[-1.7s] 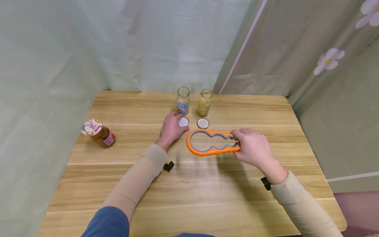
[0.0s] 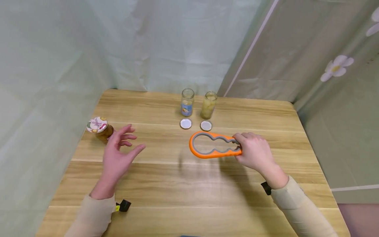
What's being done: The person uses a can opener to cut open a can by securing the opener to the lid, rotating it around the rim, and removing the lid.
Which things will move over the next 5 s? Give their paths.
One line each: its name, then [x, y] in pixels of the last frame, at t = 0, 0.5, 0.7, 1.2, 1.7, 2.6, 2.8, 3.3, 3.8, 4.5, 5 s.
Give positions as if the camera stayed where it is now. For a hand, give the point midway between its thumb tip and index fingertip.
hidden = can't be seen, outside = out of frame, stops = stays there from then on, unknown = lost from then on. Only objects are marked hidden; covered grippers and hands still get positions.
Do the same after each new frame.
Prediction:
orange and gray jar opener: [216, 145] [217, 146] [218, 146] [218, 148] [217, 148] [217, 148] [216, 148] [217, 147] [219, 145] [216, 140] [213, 136]
glass jar of brown food with pink label: [105, 133] [105, 133] [105, 133] [106, 133] [105, 132] [105, 132] [105, 132] [105, 132] [109, 132] [133, 132] [155, 135]
white jar lid with colorful printed top: [97, 124] [97, 124] [97, 124] [97, 125] [97, 125] [98, 126] [98, 126] [98, 126] [102, 126] [127, 126] [152, 130]
left hand: [131, 136] [78, 134] [80, 133] [94, 130] [102, 128] [102, 127] [102, 127] [102, 127] [107, 128] [133, 131] [154, 134]
right hand: [231, 146] [232, 147] [232, 148] [233, 148] [232, 148] [232, 149] [232, 149] [231, 148] [232, 146] [228, 141] [226, 136]

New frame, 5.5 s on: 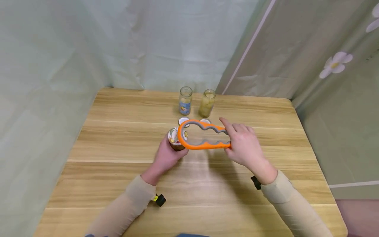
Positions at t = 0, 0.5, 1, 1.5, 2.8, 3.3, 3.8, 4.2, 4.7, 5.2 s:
orange and gray jar opener: [204, 135] [197, 139] [195, 141] [196, 141] [191, 139] [192, 141] [193, 146] [193, 148] [193, 151] [193, 152]
glass jar of brown food with pink label: [177, 143] [194, 147] [199, 150] [199, 152] [195, 149] [196, 152] [197, 155] [198, 158] stops
white jar lid with colorful printed top: [177, 136] [194, 139] [200, 140] [200, 141] [196, 139] [198, 142] [199, 146] [199, 148] [199, 151] [200, 151]
left hand: [179, 141] [193, 146] [199, 146] [197, 149] [195, 146] [197, 149] [198, 153] [200, 154] [199, 157] [199, 158]
right hand: [218, 133] [212, 133] [210, 134] [211, 136] [207, 139] [207, 141] [210, 146] [210, 148] stops

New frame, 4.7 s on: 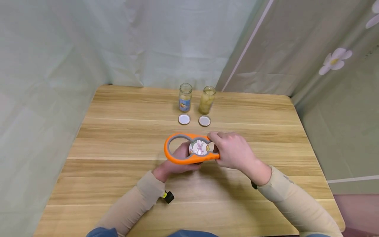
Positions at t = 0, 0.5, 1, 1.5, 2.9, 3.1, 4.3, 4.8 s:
orange and gray jar opener: [193, 148] [194, 149] [194, 148] [198, 142] [207, 131] stops
glass jar of brown food with pink label: [198, 157] [198, 157] [198, 158] [197, 157] [186, 146] [181, 141] [162, 111] [162, 99]
white jar lid with colorful printed top: [200, 147] [200, 148] [202, 147] [204, 142] [214, 133] stops
left hand: [199, 154] [199, 155] [200, 156] [199, 156] [186, 147] [182, 142] [160, 111] [159, 99]
right hand: [209, 147] [209, 147] [211, 146] [214, 142] [220, 135] stops

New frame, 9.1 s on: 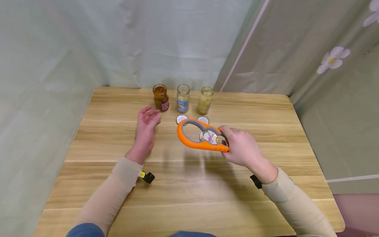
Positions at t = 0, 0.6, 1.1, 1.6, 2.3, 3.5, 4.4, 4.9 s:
orange and gray jar opener: [204, 136] [199, 143] [197, 150] [195, 152] [194, 153] [196, 152] [202, 146] [207, 147]
white jar lid with colorful printed top: [210, 137] [205, 143] [203, 148] [202, 150] [201, 150] [201, 150] [188, 145] [171, 135]
left hand: [150, 110] [193, 142] [195, 142] [192, 143] [191, 143] [195, 143] [177, 139] [164, 130]
right hand: [216, 139] [213, 143] [209, 144] [208, 144] [204, 142] [207, 138] [213, 138] [216, 140]

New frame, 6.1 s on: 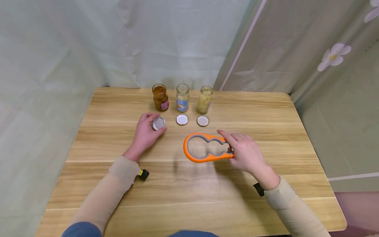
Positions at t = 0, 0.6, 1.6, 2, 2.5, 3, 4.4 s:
orange and gray jar opener: [209, 147] [208, 149] [208, 148] [209, 147] [220, 136] [241, 126] [246, 131]
right hand: [219, 142] [217, 142] [218, 143] [219, 143] [229, 142] [243, 138] [246, 143]

